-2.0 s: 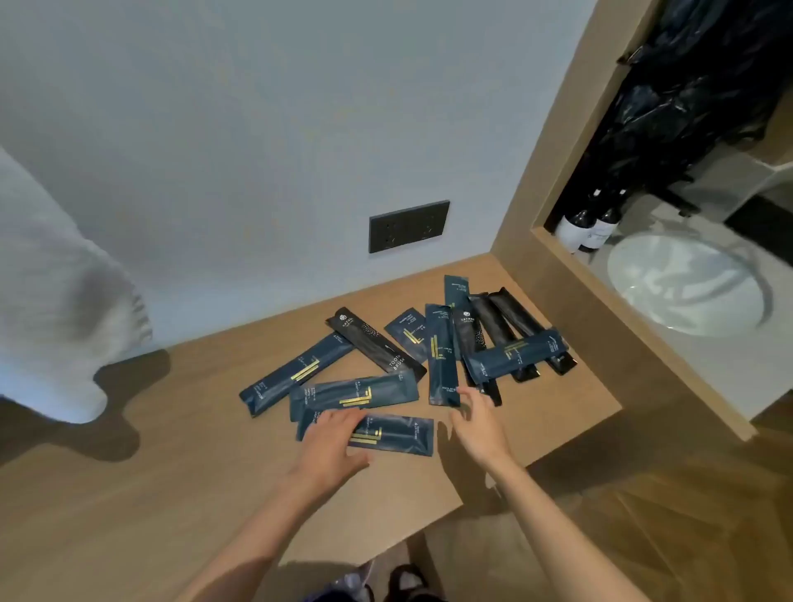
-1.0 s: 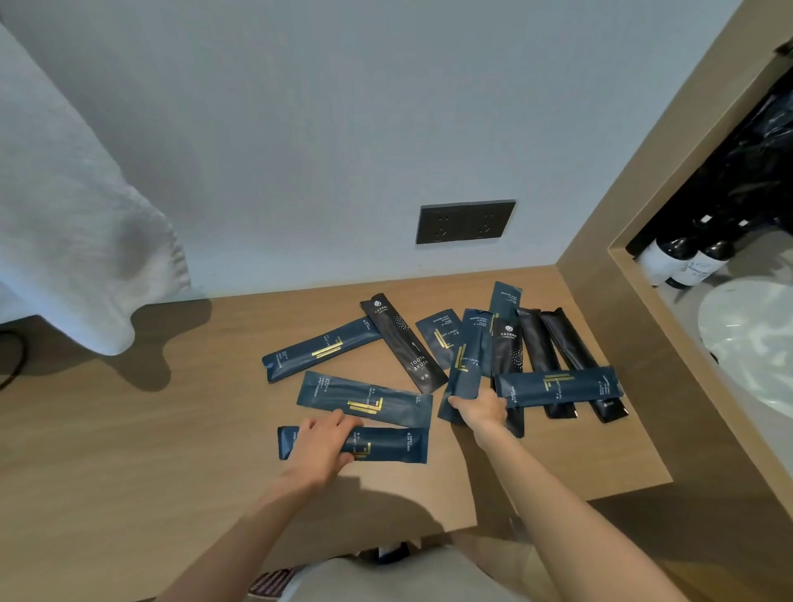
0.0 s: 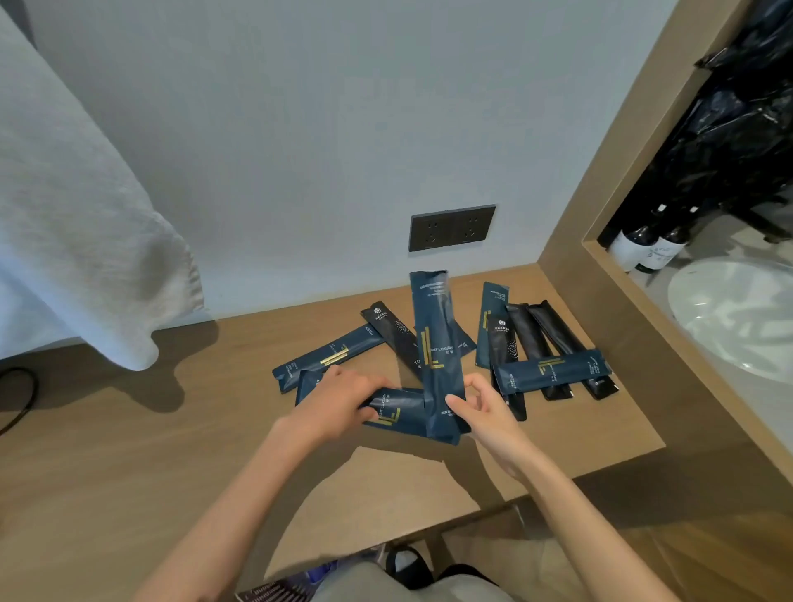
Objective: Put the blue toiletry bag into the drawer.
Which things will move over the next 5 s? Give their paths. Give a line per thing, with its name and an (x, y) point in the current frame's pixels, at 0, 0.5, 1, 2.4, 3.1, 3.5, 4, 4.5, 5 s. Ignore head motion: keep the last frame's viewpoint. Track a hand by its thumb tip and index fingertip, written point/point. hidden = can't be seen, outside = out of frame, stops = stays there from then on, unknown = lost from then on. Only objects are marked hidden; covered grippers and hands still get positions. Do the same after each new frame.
dark blue toiletry packet with gold logo: (436, 351) (508, 341) (566, 348) (771, 526) outside outside outside outside outside
dark blue toiletry packet with gold logo: (379, 407) (427, 368) (478, 365) (622, 424) outside outside outside outside outside
teal-blue toiletry packet with gold logo: (379, 393) (379, 393) (377, 401) (525, 541) outside outside outside outside outside
left hand: (377, 405)/(395, 385) (384, 362)/(381, 320) (387, 417)/(385, 374) (582, 547)/(587, 532) outside outside outside outside outside
right hand: (447, 394)/(446, 393) (487, 398)/(488, 387) (536, 400)/(540, 392) (674, 538)/(668, 514) outside outside outside outside outside

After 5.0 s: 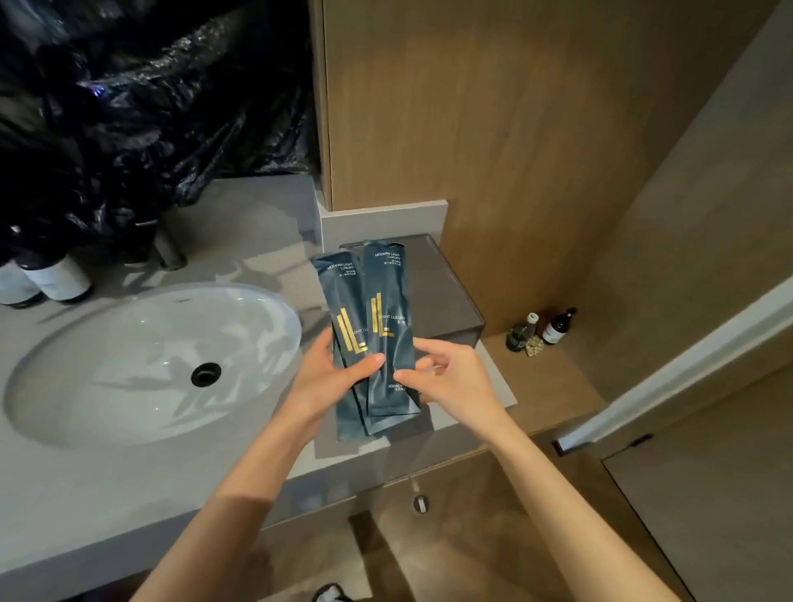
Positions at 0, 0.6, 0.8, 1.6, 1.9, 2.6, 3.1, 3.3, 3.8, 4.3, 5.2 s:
dark blue toiletry packet with gold logo: (390, 329) (346, 312) (344, 316) (371, 356) (386, 371) (447, 393) (477, 435) (452, 420) (424, 411) (419, 411) hidden
dark blue toiletry packet with gold logo: (351, 335) (310, 321) (308, 323) (333, 363) (347, 379) (402, 398) (340, 388) (336, 391) (330, 388) (342, 385) (426, 399)
teal-blue toiletry packet with gold logo: (347, 403) (300, 378) (297, 383) (322, 435) (336, 454) (383, 482) (316, 448) (311, 456) (306, 453) (315, 451) (395, 414)
gray amenity box drawer: (446, 346) (425, 358) (423, 358) (450, 396) (463, 411) (463, 420) stops
left hand: (386, 357)/(366, 325) (338, 339)/(328, 309) (335, 342)/(326, 313) (365, 385)/(344, 346) (380, 401)/(358, 362) (445, 431)/(412, 378) (365, 401)/(341, 363) (361, 406)/(337, 367) (356, 406)/(331, 367) (363, 401)/(340, 361) (440, 418)/(422, 372)
right hand: (394, 372)/(392, 341) (426, 335)/(423, 348) (424, 331)/(419, 352) (452, 413)/(465, 426) (468, 443)/(469, 457) (452, 413)/(447, 403) (488, 434)/(476, 444) (465, 418)/(456, 421) (436, 409)/(424, 373) (434, 458)/(412, 384) (437, 391)/(432, 395)

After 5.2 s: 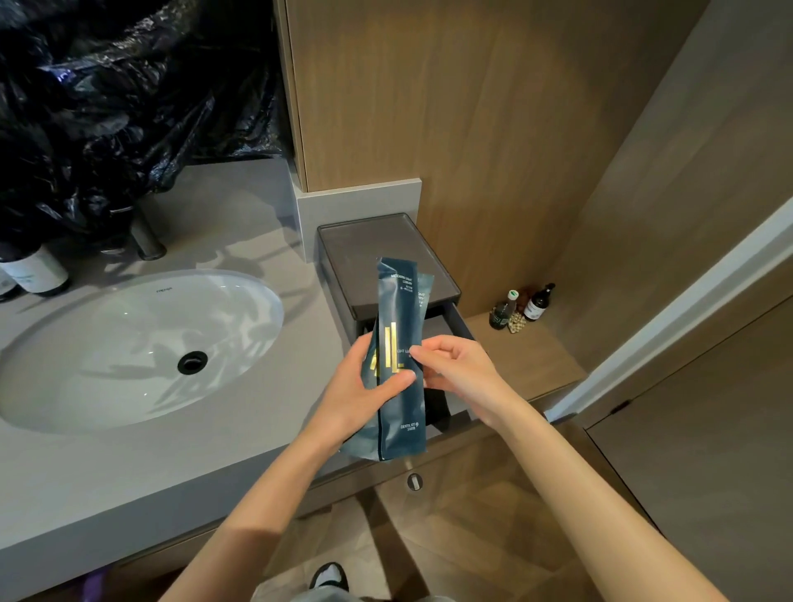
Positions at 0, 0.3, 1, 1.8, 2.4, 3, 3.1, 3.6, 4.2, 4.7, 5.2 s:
dark blue toiletry packet with gold logo: (400, 357) (424, 364) (444, 375) (422, 371) (419, 369) (415, 370) (414, 370) stops
teal-blue toiletry packet with gold logo: (372, 372) (388, 382) (330, 361) (328, 364) (328, 367) (329, 364) (327, 364) (340, 356) (425, 357) (454, 376) (438, 369)
left hand: (413, 372)/(395, 332) (402, 366)/(404, 342) (333, 371)/(322, 337) (330, 372)/(322, 339) (330, 373)/(320, 341) (331, 371)/(322, 339) (329, 371)/(320, 339) (341, 362)/(331, 329) (415, 361)/(417, 353) (421, 379)/(423, 357) (417, 379)/(417, 360)
right hand: (411, 349)/(407, 355) (435, 352)/(433, 355) (451, 357)/(449, 354) (412, 372)/(420, 328) (415, 383)/(424, 345) (415, 391)/(417, 328) (423, 401)/(411, 330) (440, 405)/(396, 335) (438, 330)/(429, 321) (464, 348)/(448, 341) (432, 348)/(436, 313)

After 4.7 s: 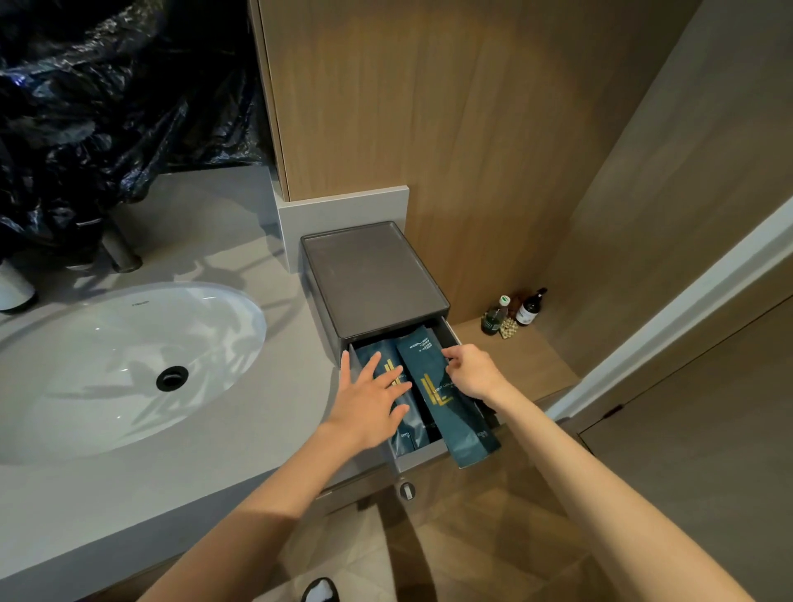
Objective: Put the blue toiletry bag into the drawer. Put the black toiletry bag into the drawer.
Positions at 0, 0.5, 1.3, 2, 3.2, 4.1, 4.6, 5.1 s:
teal-blue toiletry packet with gold logo: (444, 395) (428, 387) (419, 382) (415, 385) (415, 385) (415, 385) hidden hidden
left hand: (409, 400)/(412, 375) (405, 400)/(406, 378) (401, 399)/(404, 380) (385, 394)/(384, 367) (374, 411)/(372, 366) outside outside outside
right hand: (454, 366)/(438, 358) (421, 366)/(425, 328) (415, 405)/(407, 365) (412, 400)/(401, 357) (405, 397)/(401, 357) outside outside outside

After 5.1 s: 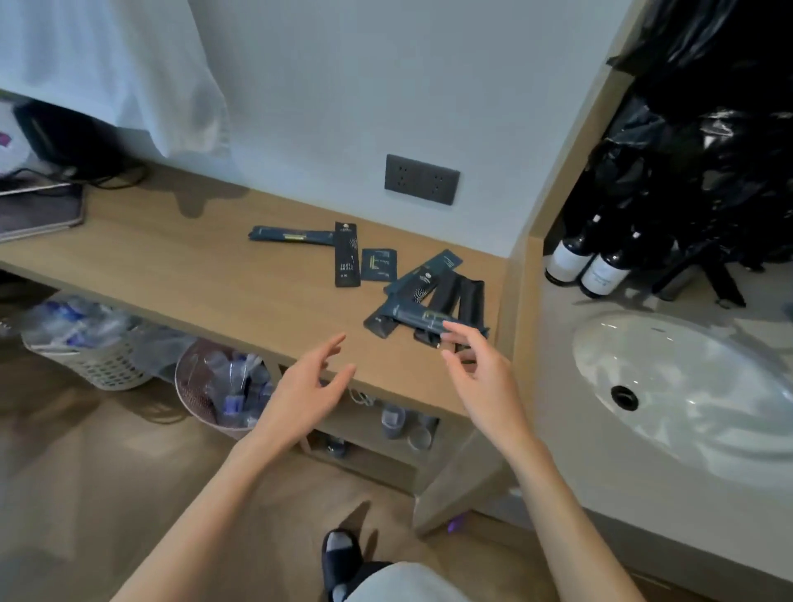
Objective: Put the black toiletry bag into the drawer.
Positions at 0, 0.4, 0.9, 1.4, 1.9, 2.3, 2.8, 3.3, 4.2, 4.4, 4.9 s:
dark blue toiletry packet with gold logo: (434, 321) (428, 313) (429, 322) (391, 274) (379, 268) (352, 252) (319, 269) (310, 271) (307, 252) (294, 229) (308, 216)
dark blue toiletry packet with gold logo: (294, 236) (294, 236) (294, 236) (293, 235) (280, 240) (298, 218) (302, 210) (302, 209) (286, 235) (277, 221) (292, 208)
black toothbrush packet: (401, 303) (401, 303) (401, 303) (401, 303) (401, 303) (401, 303) (401, 303) (401, 303) (401, 303) (401, 303) (431, 304)
left hand: (353, 363)/(345, 328) (320, 311)/(323, 295) (297, 319)/(308, 315) (305, 248)/(311, 224) (278, 243)/(290, 232) (272, 218)/(311, 201) (291, 216)/(323, 181) (310, 216)/(305, 177) (303, 247)/(307, 214) (295, 233)/(297, 200) (307, 219)/(311, 189)
right hand: (447, 349)/(444, 321) (423, 318)/(427, 298) (410, 323)/(423, 304) (370, 277)/(389, 258) (360, 258)/(386, 240) (343, 226)/(358, 229) (312, 242)/(331, 238) (318, 245)/(324, 239) (337, 234)/(344, 237) (370, 259)/(383, 254) (392, 290)/(420, 278)

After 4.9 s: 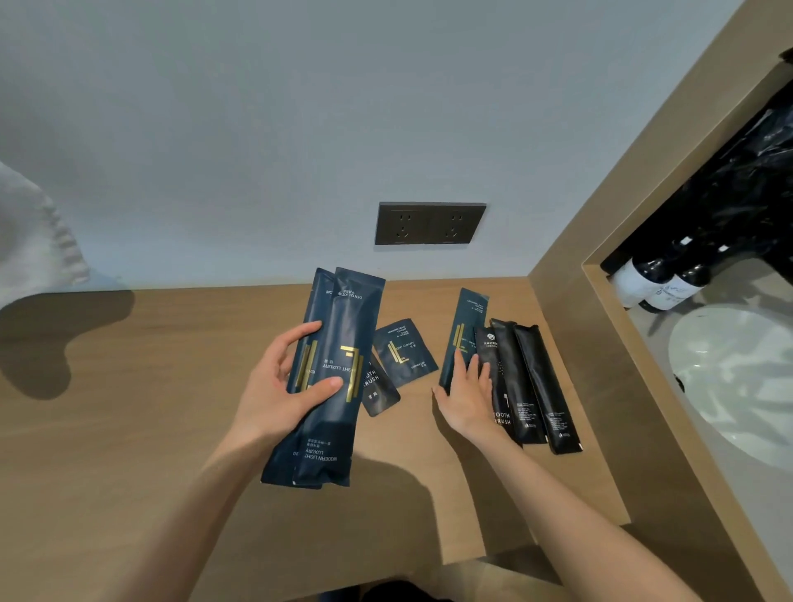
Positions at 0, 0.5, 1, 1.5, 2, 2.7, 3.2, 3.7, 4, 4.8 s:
dark blue toiletry packet with gold logo: (341, 377) (352, 371) (355, 374) (528, 388) outside outside outside outside outside outside
dark blue toiletry packet with gold logo: (305, 372) (320, 363) (325, 367) (507, 380) outside outside outside outside outside outside
flat teal-blue toiletry packet with gold logo: (463, 338) (429, 353) (435, 359) (667, 389) outside outside outside outside outside outside
left hand: (341, 382)/(321, 324) (354, 374)/(336, 320) (359, 379)/(343, 326) (534, 394)/(517, 323) outside outside outside outside outside outside
right hand: (438, 383)/(462, 349) (423, 381)/(438, 361) (442, 384)/(461, 343) (659, 435)/(655, 408) outside outside outside outside outside outside

